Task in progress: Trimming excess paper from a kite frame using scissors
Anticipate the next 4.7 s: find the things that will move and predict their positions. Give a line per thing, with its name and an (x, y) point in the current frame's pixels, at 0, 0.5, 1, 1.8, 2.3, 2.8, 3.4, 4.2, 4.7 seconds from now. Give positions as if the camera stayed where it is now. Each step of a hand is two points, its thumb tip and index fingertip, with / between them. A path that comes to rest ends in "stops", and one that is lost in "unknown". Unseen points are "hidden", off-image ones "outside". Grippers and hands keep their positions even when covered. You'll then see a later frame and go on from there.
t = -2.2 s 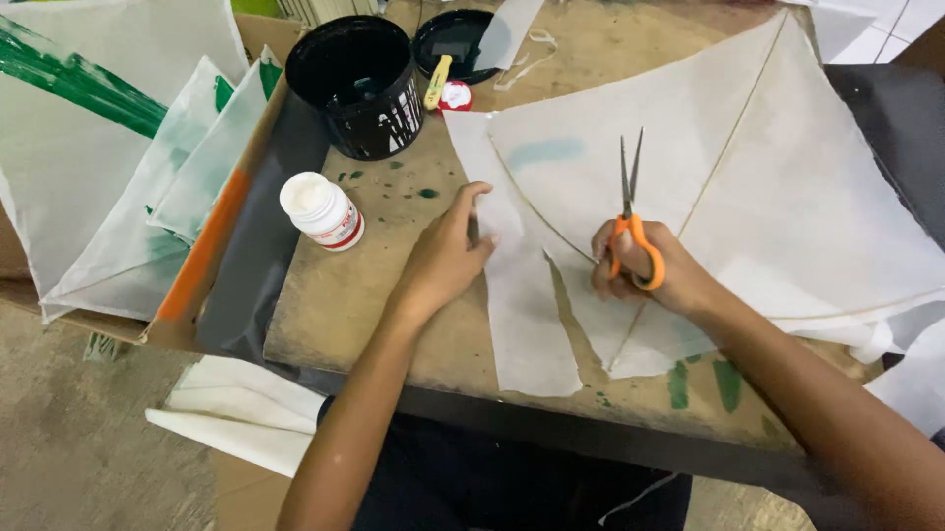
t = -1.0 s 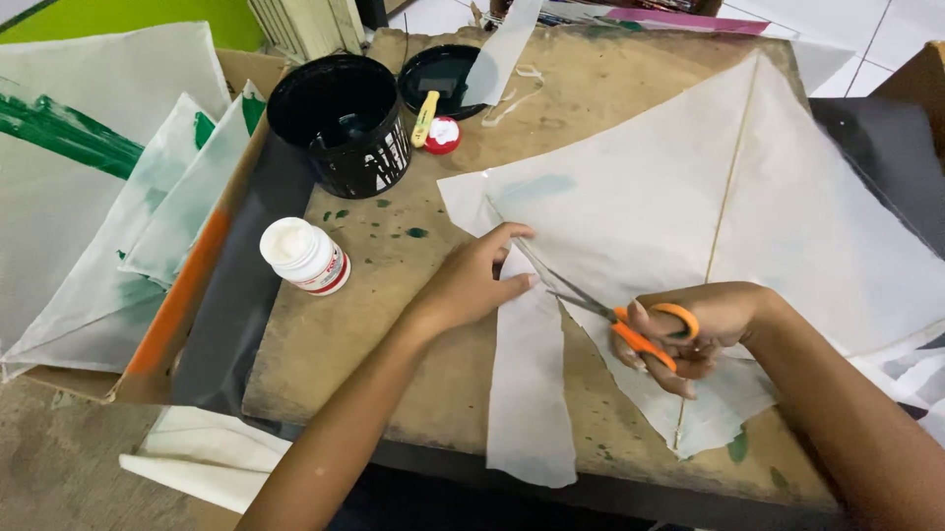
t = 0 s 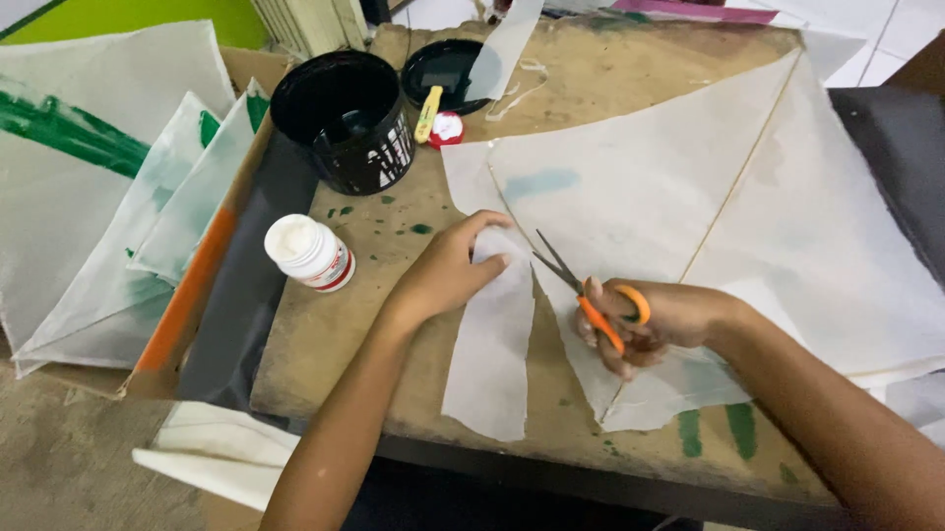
orange-handled scissors: (586, 296) (578, 288) (553, 263) (550, 260) (552, 263) (550, 263) stops
left hand: (503, 261)/(512, 225) (501, 256)/(508, 240) (505, 261)/(507, 254) (499, 253)/(498, 246) (496, 261)/(496, 256) (494, 263)/(495, 259) stops
right hand: (574, 270)/(610, 351) (565, 257)/(613, 351) (527, 253)/(556, 317) (536, 247)/(560, 308) (533, 251)/(564, 311) (527, 266)/(561, 313) (526, 268)/(560, 316) (519, 280)/(562, 317) (519, 285)/(557, 317)

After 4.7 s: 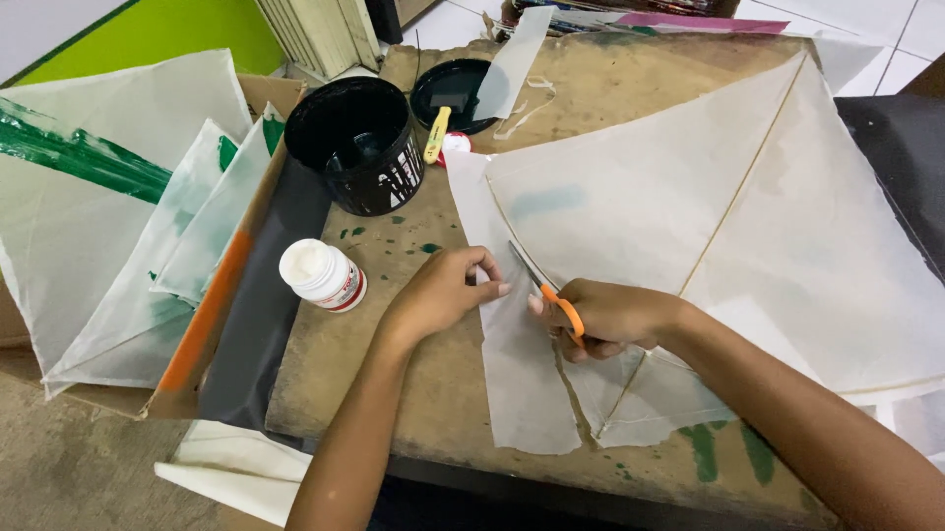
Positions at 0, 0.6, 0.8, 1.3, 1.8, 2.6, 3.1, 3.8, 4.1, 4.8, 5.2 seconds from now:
orange-handled scissors: (548, 292) (548, 293) (548, 294) (545, 289) (537, 285) (532, 289) (528, 284) (593, 303) (602, 302) (587, 319) (582, 329)
white paper kite with bamboo frame: (704, 251) (705, 252) (704, 253) (699, 251) (690, 248) (685, 244) (673, 248) (710, 277) (734, 290) (728, 294) (726, 291)
left hand: (497, 293)/(498, 288) (498, 295)/(498, 289) (497, 295)/(497, 289) (503, 292)/(499, 286) (488, 254)/(465, 201) (483, 258)/(472, 212) (475, 257)/(463, 209) (486, 259)/(476, 202) (506, 267)/(490, 214) (501, 278)/(496, 215) (494, 271)/(490, 208)
right hand: (521, 310)/(561, 342) (531, 325)/(567, 342) (527, 319)/(565, 345) (518, 311)/(560, 337) (515, 307)/(552, 334) (507, 311)/(547, 336) (514, 303)/(547, 328) (563, 316)/(601, 369) (573, 305)/(613, 370) (569, 301)/(629, 374) (565, 315)/(624, 383)

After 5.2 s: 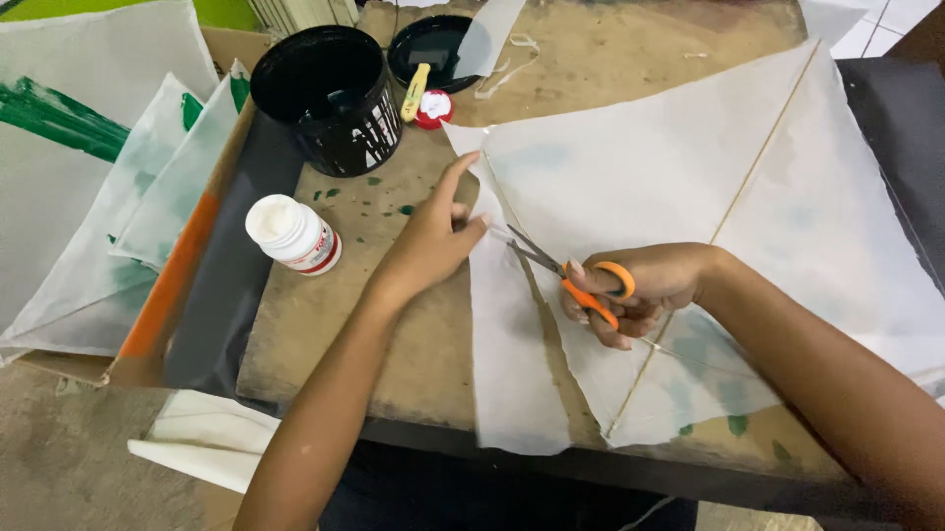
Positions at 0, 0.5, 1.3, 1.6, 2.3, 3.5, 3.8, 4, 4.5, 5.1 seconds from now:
orange-handled scissors: (570, 277) (571, 281) (550, 266) (539, 260) (536, 260) (539, 260) (533, 242) (526, 243) stops
white paper kite with bamboo frame: (713, 239) (709, 240) (703, 253) (698, 250) (695, 248) (700, 245) (692, 237) stops
left hand: (480, 224)/(477, 160) (475, 219)/(469, 151) (491, 241)/(477, 155) (491, 243)/(481, 162) (487, 248)/(476, 166) (490, 245)/(484, 167) (489, 249)/(484, 164) (494, 241)/(479, 158) (482, 223)/(471, 151) (484, 228)/(473, 159)
right hand: (552, 261)/(610, 331) (556, 266)/(600, 334) (527, 244)/(555, 300) (517, 256)/(550, 306) (507, 275)/(548, 310) (519, 283)/(557, 308) (508, 257)/(545, 289) (504, 258)/(544, 292) (501, 263)/(542, 294) (511, 277)/(547, 298)

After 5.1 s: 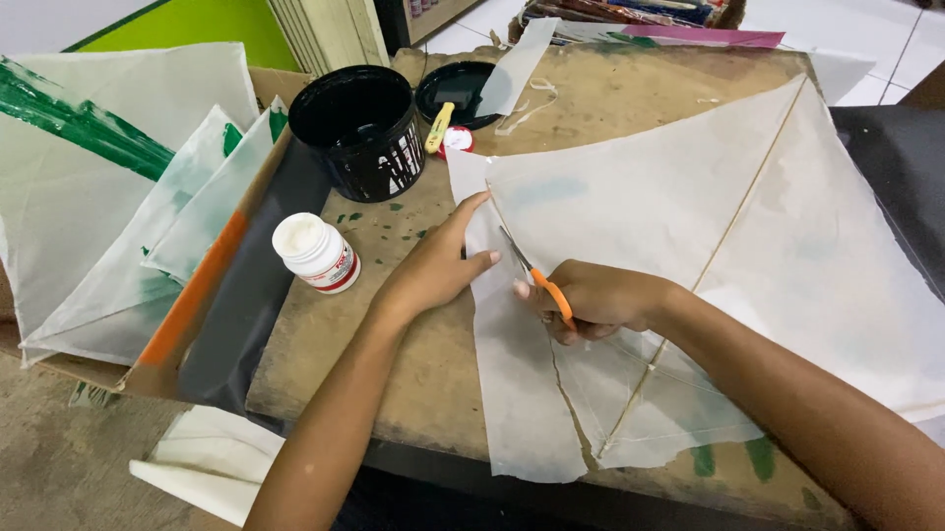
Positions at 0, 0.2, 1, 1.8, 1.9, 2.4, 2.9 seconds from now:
white paper kite with bamboo frame: (706, 268) (704, 268) (697, 268) (694, 270) (694, 270) (692, 273) (683, 275)
right hand: (520, 305)/(557, 327) (518, 306)/(557, 327) (507, 292)/(544, 319) (499, 290)/(543, 318) (505, 297)/(548, 320) (505, 306)/(546, 327) (495, 279)/(543, 318)

